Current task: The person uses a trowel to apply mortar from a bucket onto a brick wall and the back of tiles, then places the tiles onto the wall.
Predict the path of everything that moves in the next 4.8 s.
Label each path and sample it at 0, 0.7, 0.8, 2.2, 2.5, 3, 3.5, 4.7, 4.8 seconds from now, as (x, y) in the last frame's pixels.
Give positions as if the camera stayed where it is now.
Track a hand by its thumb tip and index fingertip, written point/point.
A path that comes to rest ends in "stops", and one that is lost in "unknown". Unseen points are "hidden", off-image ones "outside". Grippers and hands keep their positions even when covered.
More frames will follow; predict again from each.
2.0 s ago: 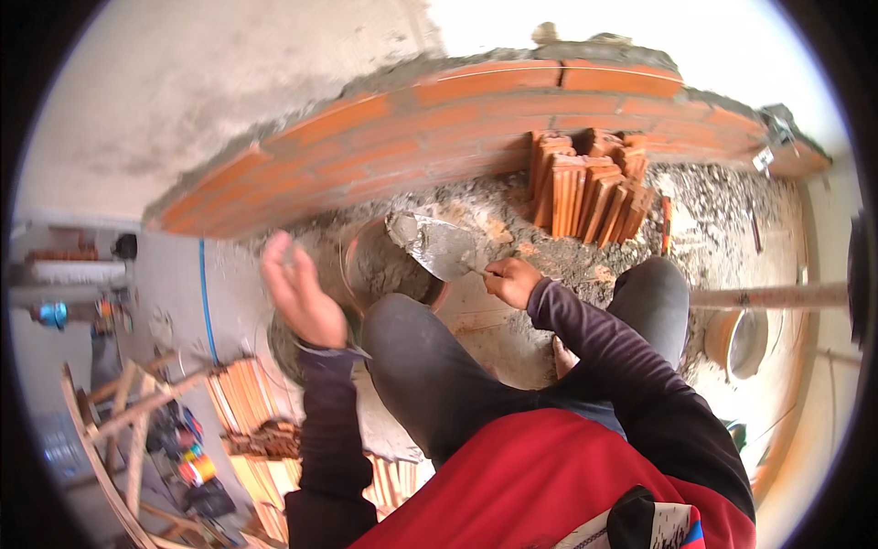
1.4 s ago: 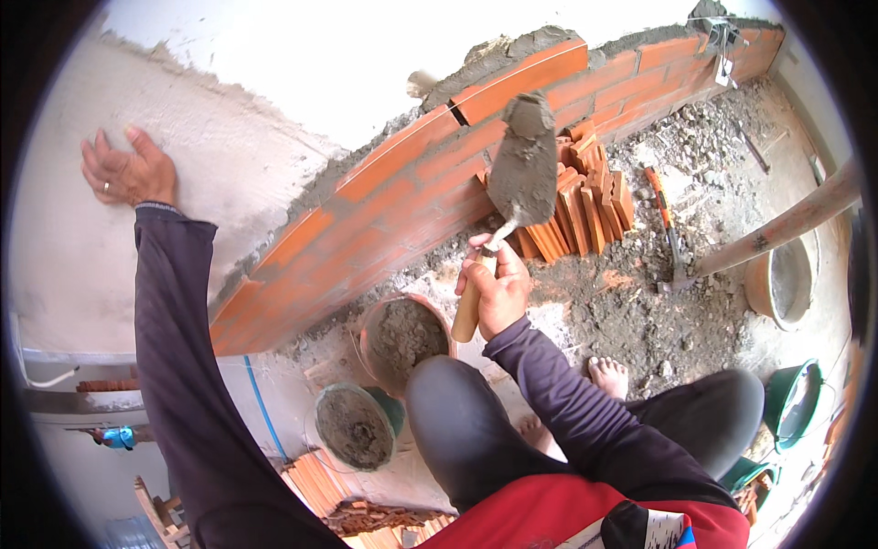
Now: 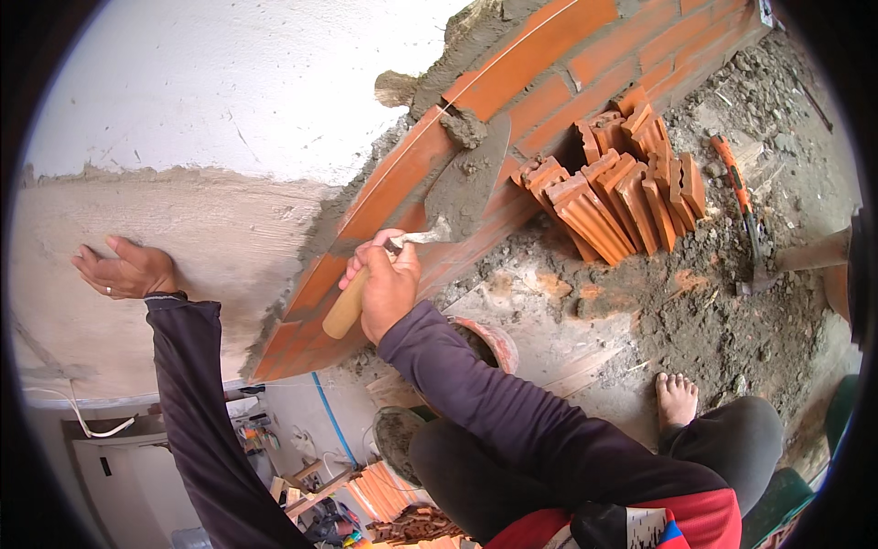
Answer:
pointed steel trowel with wooden handle: (453, 209) (433, 214) (428, 225) (478, 190) (436, 200) (580, 259) (527, 205) (581, 262) (556, 255)
right hand: (365, 248)/(376, 241) (356, 269)/(365, 262) (370, 301)/(380, 293) (410, 233)/(410, 243) (370, 248)/(378, 256) (465, 283)/(468, 280) (472, 253)/(474, 256) (473, 280)/(473, 284) (484, 255)/(486, 259)

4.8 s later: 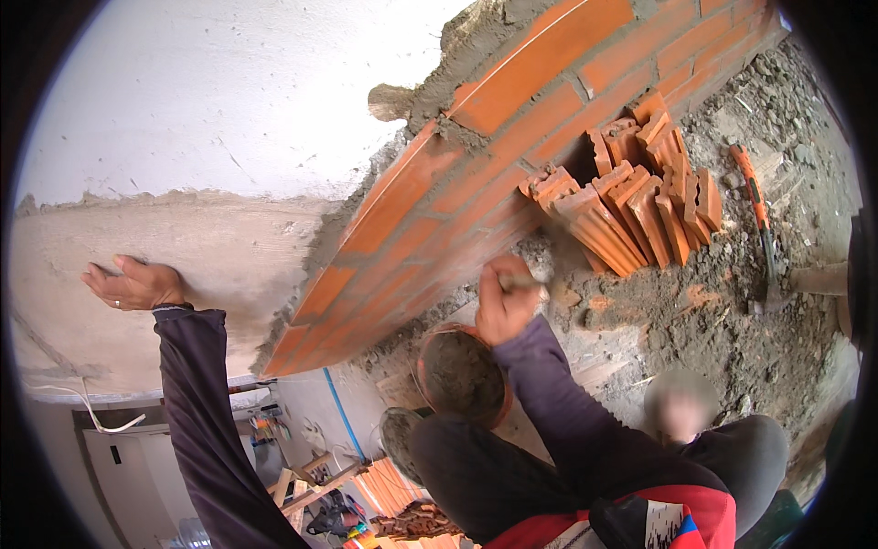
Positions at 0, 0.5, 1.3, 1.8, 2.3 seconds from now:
pointed steel trowel with wooden handle: (560, 272) (513, 240) (482, 207) (522, 235) (469, 214)
right hand: (486, 271)/(487, 274) (488, 287)/(492, 299) (483, 249)/(485, 280) (483, 276)/(475, 288) (402, 250)/(399, 263)

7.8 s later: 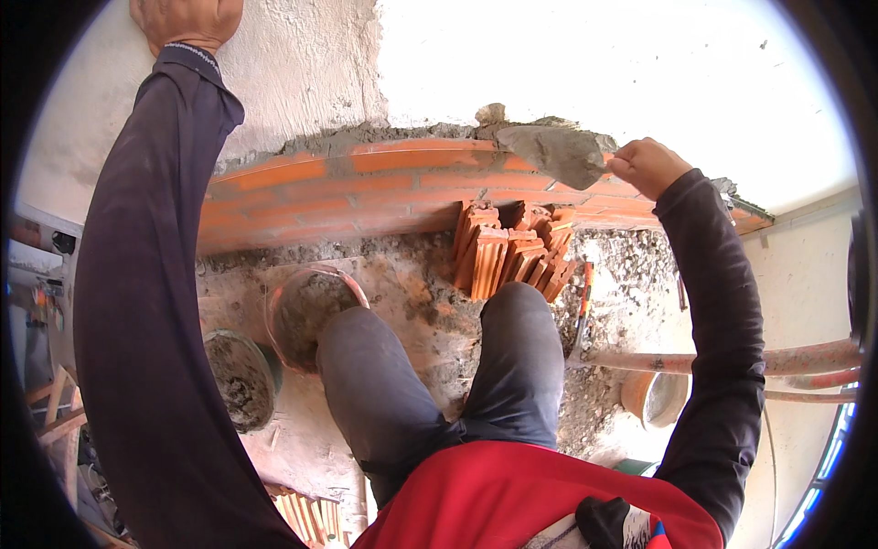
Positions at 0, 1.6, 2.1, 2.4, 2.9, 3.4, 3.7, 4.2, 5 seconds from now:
pointed steel trowel with wooden handle: (569, 155) (363, 321) (426, 297) (458, 253) (586, 231) (594, 209) (505, 224) (477, 226) (503, 206)
right hand: (615, 160)/(628, 168) (417, 327)/(401, 313) (475, 310)/(463, 302) (500, 296)/(500, 284) (580, 286)/(588, 294) (598, 243)/(581, 256) (522, 269)/(507, 290) (502, 279)/(487, 285) (537, 235)/(542, 235)

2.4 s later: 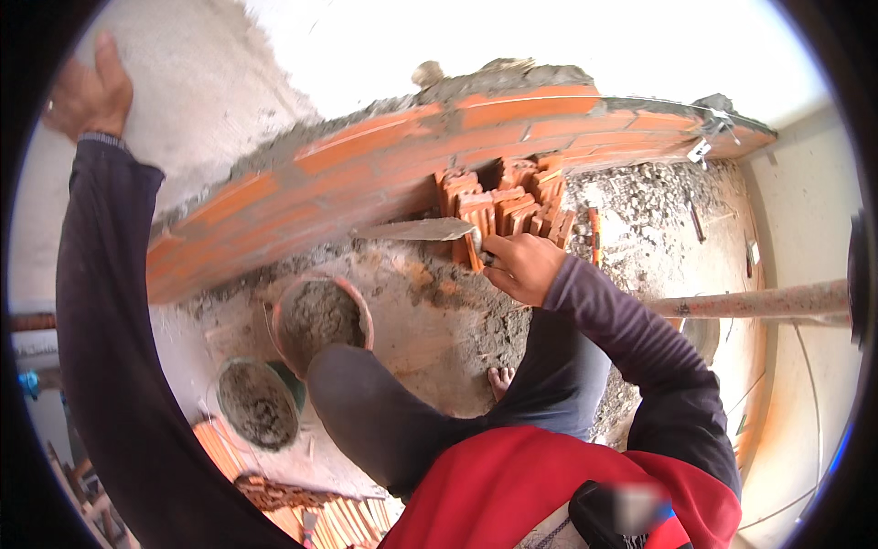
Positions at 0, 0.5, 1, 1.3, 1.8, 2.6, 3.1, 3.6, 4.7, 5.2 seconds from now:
pointed steel trowel with wooden handle: (442, 231) (580, 179) (580, 153) (479, 190) (444, 201) (484, 169) (507, 173) (503, 161) (511, 155) (536, 169)
right hand: (496, 268)/(495, 255) (584, 242)/(595, 249) (593, 191)/(576, 209) (508, 237)/(496, 263) (483, 254)/(468, 264) (526, 193)/(534, 192) (548, 197)/(555, 193) (546, 186)/(555, 180) (554, 181)/(562, 175) (567, 207)/(576, 206)

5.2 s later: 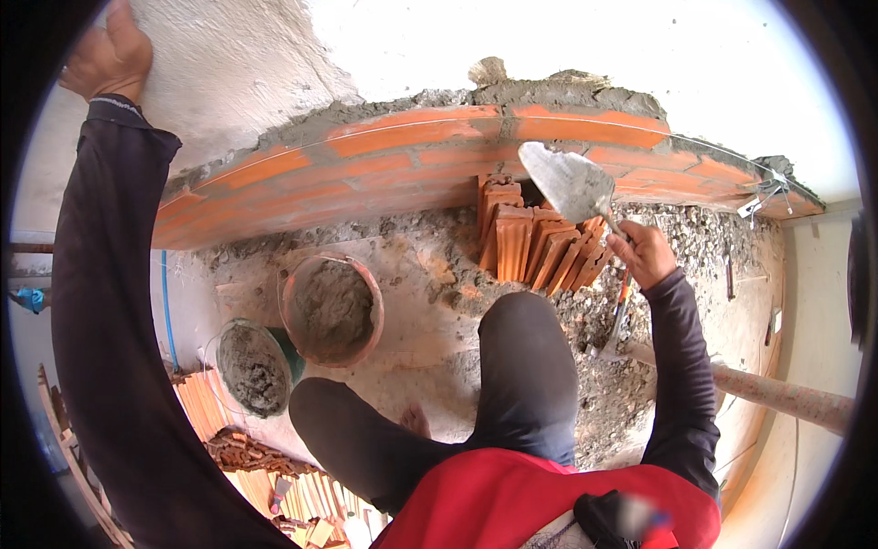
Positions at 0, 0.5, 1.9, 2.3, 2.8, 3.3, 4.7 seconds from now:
pointed steel trowel with wooden handle: (579, 192) (414, 294) (703, 415) (700, 398) (695, 392) (705, 434) (571, 108)
right hand: (603, 239)/(612, 240) (463, 311)/(454, 297) (674, 460)/(682, 451) (696, 430)/(698, 427) (683, 422)/(687, 418) (677, 465)/(684, 462) (622, 168)/(635, 191)

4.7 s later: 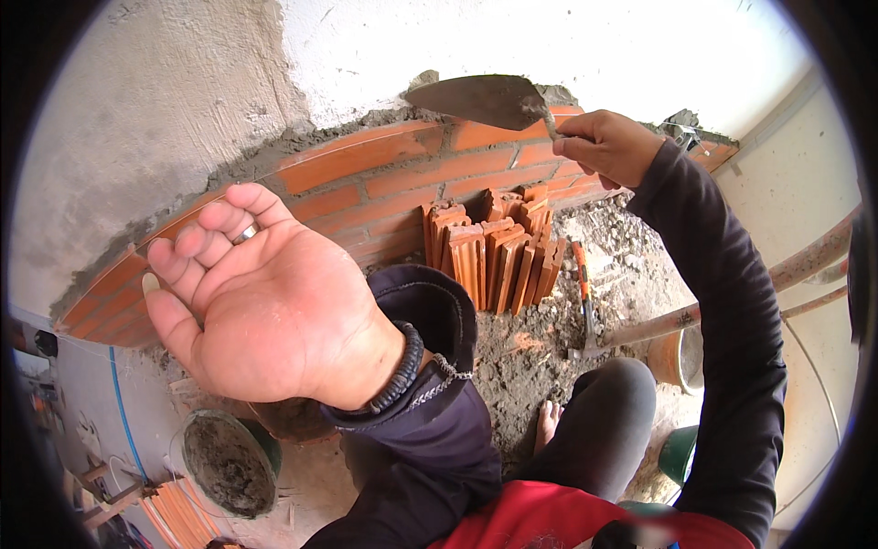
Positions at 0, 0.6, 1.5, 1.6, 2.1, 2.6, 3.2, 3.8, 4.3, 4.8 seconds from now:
pointed steel trowel with wooden handle: (502, 104) (554, 96) (612, 108) (613, 104) (631, 110) (599, 108) (539, 80) (626, 238) (596, 300) (540, 272)
left hand: (162, 296)/(163, 250) (175, 269)/(185, 228) (189, 256)/(208, 203) (191, 250)/(213, 199) (198, 241)/(224, 184) (198, 248)/(227, 192) (178, 265)/(205, 206) (232, 172)/(257, 147) (638, 192)/(621, 191) (241, 479)/(243, 471)
right hand: (559, 141)/(575, 161) (611, 135)/(613, 140) (653, 142)/(661, 149) (654, 142)/(660, 148) (666, 148)/(668, 152) (644, 151)/(642, 143) (595, 123)/(599, 118) (629, 280)/(621, 289) (606, 346)/(602, 354) (584, 308)/(582, 306)

